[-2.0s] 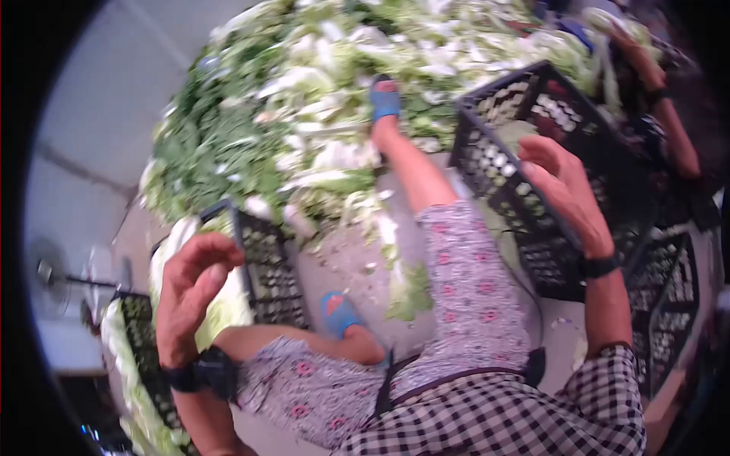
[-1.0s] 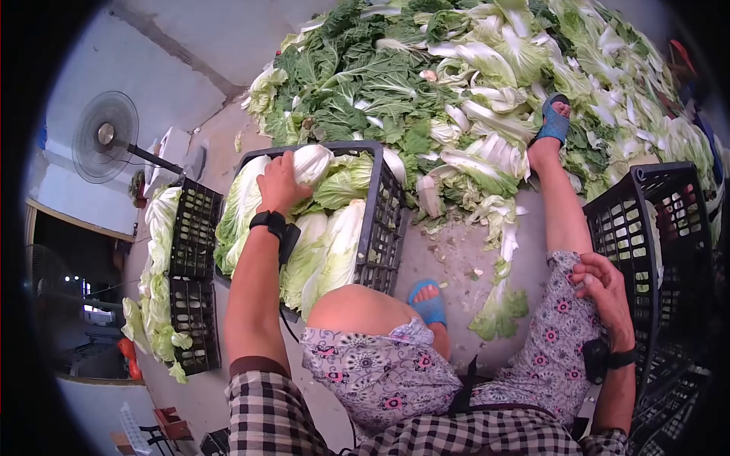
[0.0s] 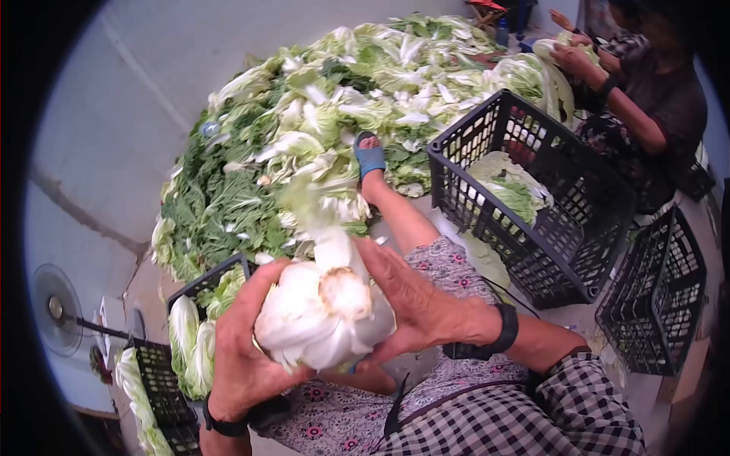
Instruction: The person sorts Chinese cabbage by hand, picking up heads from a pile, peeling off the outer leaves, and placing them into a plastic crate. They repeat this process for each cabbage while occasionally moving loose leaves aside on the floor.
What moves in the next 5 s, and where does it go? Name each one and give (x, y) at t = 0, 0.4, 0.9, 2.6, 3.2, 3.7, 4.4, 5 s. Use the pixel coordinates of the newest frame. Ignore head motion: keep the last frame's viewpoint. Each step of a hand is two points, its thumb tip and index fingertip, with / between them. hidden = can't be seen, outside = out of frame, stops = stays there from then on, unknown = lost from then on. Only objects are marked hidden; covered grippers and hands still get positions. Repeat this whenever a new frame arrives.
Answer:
large pale napa cabbage: (325, 313) (301, 312) (273, 291) (499, 179) stops
small pale napa cabbage: (204, 356) (204, 356) (204, 356) (204, 356) (204, 356) (205, 348) (309, 329) (539, 153)
loose pale cabbage leaf: (322, 222) (346, 259) (367, 290) hidden hidden hidden hidden hidden
left hand: (324, 357)/(281, 269) (295, 352)/(273, 266) (253, 313)/(244, 270) unknown
right hand: (371, 371)/(354, 243) (374, 318)/(334, 242) (366, 259)/(360, 242) (524, 168)/(533, 147) (402, 292)/(392, 269) (389, 301)/(388, 281) (330, 357)/(298, 286) (531, 149)/(539, 127)

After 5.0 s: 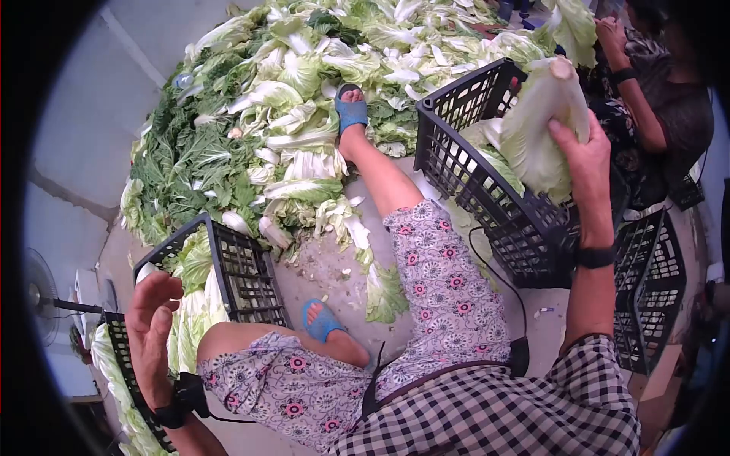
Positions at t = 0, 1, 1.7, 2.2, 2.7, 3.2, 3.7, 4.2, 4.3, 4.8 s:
small pale napa cabbage: (545, 129) (508, 147) stops
long white napa cabbage: (208, 308) (208, 308) (207, 304) (106, 298) (266, 261) (579, 122) (511, 152) stops
left hand: (168, 312)/(167, 275) (220, 295)/(205, 284) (211, 298)/(196, 290) (97, 308)/(73, 281) (218, 345)/(183, 199) (215, 344)/(219, 295) (209, 355)/(213, 313) (207, 348)/(208, 309) (201, 333)/(202, 301) (192, 330)/(175, 315)
right hand: (547, 122)/(555, 101) (404, 250)/(401, 226) (414, 246)/(404, 224) (391, 264)/(382, 198) (340, 373)/(306, 257) (580, 181)/(595, 131) (532, 161)/(536, 134) (548, 170)/(545, 157) (544, 172)/(538, 153) (434, 287)/(413, 253)

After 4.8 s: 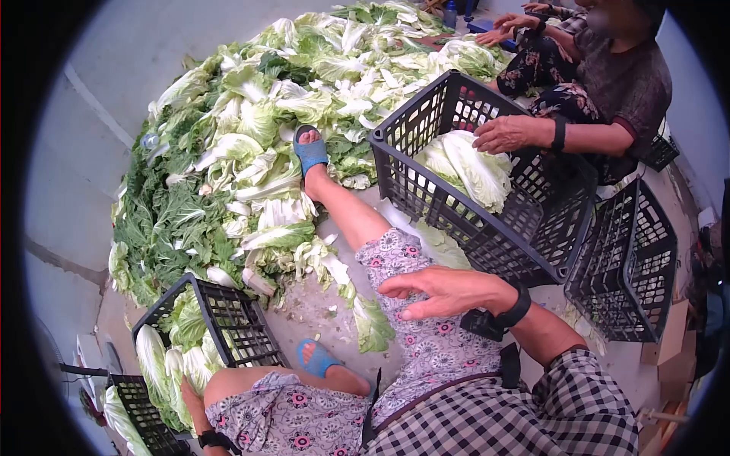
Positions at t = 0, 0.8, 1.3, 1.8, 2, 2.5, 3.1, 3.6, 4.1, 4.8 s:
napa cabbage with ruffled leaves: (152, 359) (152, 359) (152, 359) (151, 354) (154, 351) (120, 333) (242, 331) (290, 279) (260, 283) (514, 151)
left hand: (198, 384)/(179, 373) (206, 360)/(184, 355) (164, 367)/(146, 363) (163, 352)/(139, 350) (163, 352)/(144, 347) (109, 347)/(100, 342) (176, 347)/(177, 321) (266, 354)/(242, 265) (252, 328)/(225, 287) (234, 341)/(240, 292)
right hand: (407, 317)/(383, 288) (372, 288)/(367, 270) (384, 271)/(376, 257) (367, 268)/(370, 254) (371, 264)/(372, 251) (381, 268)/(373, 246) (316, 388)/(265, 286) (315, 300)/(302, 243) (320, 340)/(301, 229) (535, 155)/(532, 133)

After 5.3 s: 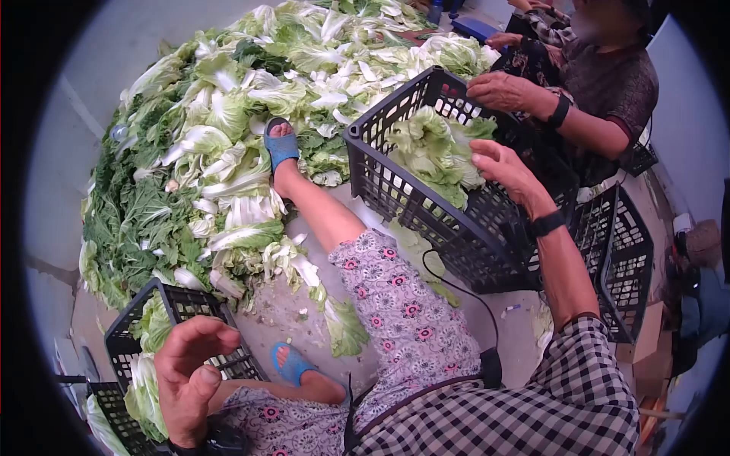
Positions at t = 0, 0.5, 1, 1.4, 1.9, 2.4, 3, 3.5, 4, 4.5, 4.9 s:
green-leafed napa cabbage: (160, 378) (160, 378) (160, 378) (160, 378) (160, 378) (160, 378) (160, 378) (148, 384) (127, 408) (90, 402) (299, 368)
left hand: (214, 375)/(214, 322) (210, 399)/(207, 344) (131, 398)/(116, 383) (178, 383)/(168, 377) (189, 368)/(179, 363) (201, 399)/(193, 396) (172, 409)/(165, 406) (157, 376)/(140, 376) (108, 416)/(100, 412) unknown
right hand: (474, 158)/(473, 145) (365, 297)/(347, 265) (354, 280)/(343, 259) (365, 256)/(358, 238) (387, 275)/(381, 249) (383, 267)/(381, 257) (366, 297)/(353, 275) (351, 299)/(344, 278) (367, 294)/(354, 276) (367, 300)/(348, 266) (319, 421)/(258, 343)

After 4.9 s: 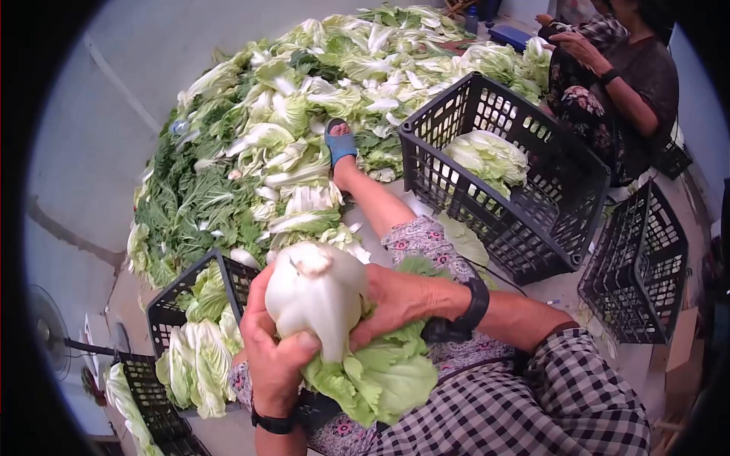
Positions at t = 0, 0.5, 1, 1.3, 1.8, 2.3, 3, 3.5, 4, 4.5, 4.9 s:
green-leafed napa cabbage: (340, 325) (318, 278) (316, 284) (364, 244) (534, 156) (564, 163) (514, 175) (491, 153) (487, 148) stops
left hand: (309, 328)/(275, 264) (299, 290)/(270, 259) (281, 292)/(276, 262) (305, 286)/(292, 254) (313, 284)/(316, 267) (332, 277)/(337, 261) (335, 285)/(339, 272) (340, 284)/(343, 269) (343, 281)/(346, 265) (190, 355)/(176, 343) (210, 375)/(193, 368)
right hand: (349, 352)/(307, 275) (340, 326)/(324, 243) (336, 317)/(326, 250) (388, 269)/(379, 208) (556, 172)/(551, 139) (582, 182)/(583, 150) (527, 181)/(522, 152) (503, 135)/(508, 114) (485, 207)/(472, 186) (425, 280)/(410, 255) (426, 282)/(411, 258)

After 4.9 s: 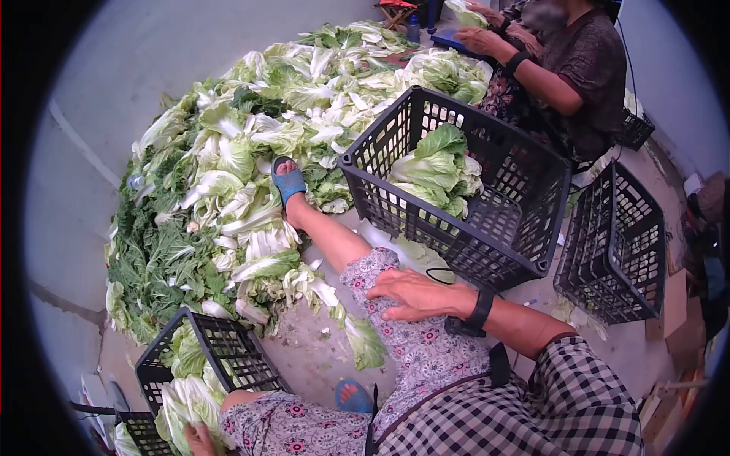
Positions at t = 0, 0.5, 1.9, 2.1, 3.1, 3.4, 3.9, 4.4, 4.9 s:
slender pale green napa cabbage: (192, 410) (189, 406) (204, 387) (300, 359) (275, 291) (436, 154) (435, 162) (432, 175) (432, 175)
left hand: (207, 427)/(190, 423) (202, 397)/(186, 395) (198, 411)/(154, 363) (299, 387)/(239, 321) (267, 361)/(254, 318) (275, 354)/(276, 328) (282, 347)/(283, 325) (300, 353)/(300, 331) (232, 378)/(229, 350)
right hand: (387, 318)/(369, 296) (386, 318)/(369, 299) (332, 377)/(294, 289) (321, 391)/(285, 313) (326, 325)/(313, 277) (455, 202)/(455, 165) (466, 168)/(471, 136) (393, 282)/(381, 253) (380, 321)/(361, 298)

